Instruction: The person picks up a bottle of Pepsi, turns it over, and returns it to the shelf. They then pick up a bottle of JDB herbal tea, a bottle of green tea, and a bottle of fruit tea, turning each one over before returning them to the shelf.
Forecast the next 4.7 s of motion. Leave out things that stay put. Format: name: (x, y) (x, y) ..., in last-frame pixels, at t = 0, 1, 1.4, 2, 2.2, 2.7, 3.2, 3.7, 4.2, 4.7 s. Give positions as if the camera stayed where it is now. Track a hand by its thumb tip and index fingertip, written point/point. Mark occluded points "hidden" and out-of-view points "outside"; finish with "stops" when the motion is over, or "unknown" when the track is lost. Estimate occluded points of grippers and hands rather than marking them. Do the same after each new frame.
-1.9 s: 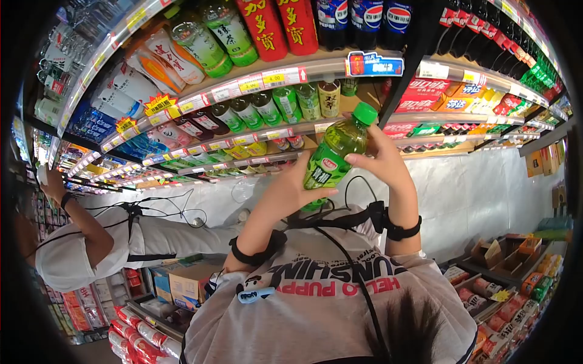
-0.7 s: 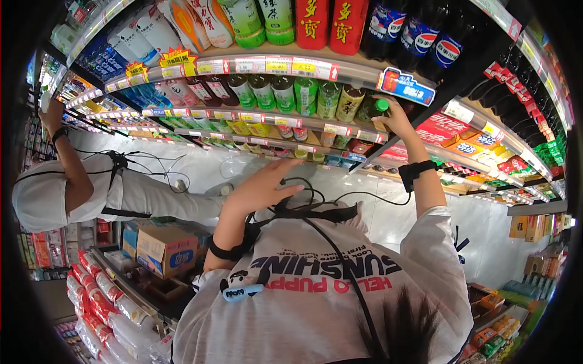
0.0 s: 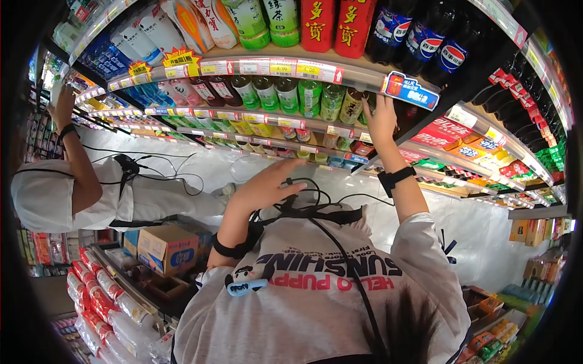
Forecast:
yellow-label fruit tea bottle with pale cap: (353, 106) (357, 122) (355, 160) (344, 189) (338, 191) (345, 158) (331, 189) (333, 188) (379, 160) (371, 187)
left hand: (303, 188)/(303, 160) (307, 186)/(308, 155) (344, 223)/(340, 134) (291, 264)/(338, 187) (268, 250)/(321, 202) (324, 235)/(316, 135) (288, 249)/(332, 180) (281, 233)/(334, 162) (355, 219)/(327, 141) (329, 261)/(361, 179)
right hand: (364, 101)/(377, 88) (351, 133)/(373, 107) (333, 190)/(380, 107) (344, 286)/(366, 91) (319, 287)/(334, 103) (286, 214)/(393, 110) (298, 269)/(340, 90) (309, 254)/(331, 86) (357, 196)/(412, 94) (355, 244)/(398, 105)

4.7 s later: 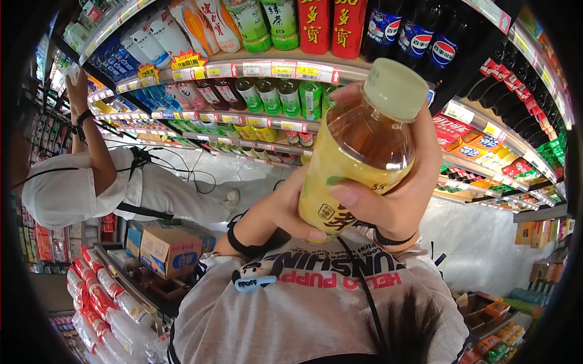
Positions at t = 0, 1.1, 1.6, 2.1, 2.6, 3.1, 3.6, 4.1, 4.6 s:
yellow-label fruit tea bottle with pale cap: (357, 159) (405, 146) (388, 103) (383, 97) (391, 104) (348, 109) (286, 102) (289, 68) (303, 49)
left hand: (322, 242)/(353, 162) (356, 238)/(353, 136) (343, 232)/(357, 142) (320, 205)/(321, 102) (353, 216)/(330, 117) (319, 243)/(325, 137) (302, 235)/(284, 122) (313, 272)/(269, 92) (312, 232)/(272, 64)
right hand: (336, 198)/(371, 76) (492, 147)/(444, 51) (466, 48)/(405, 7) (462, 81)/(359, 45) (447, 82)/(419, 40) (402, 147)/(382, 46) (357, 97)/(369, 72) stops

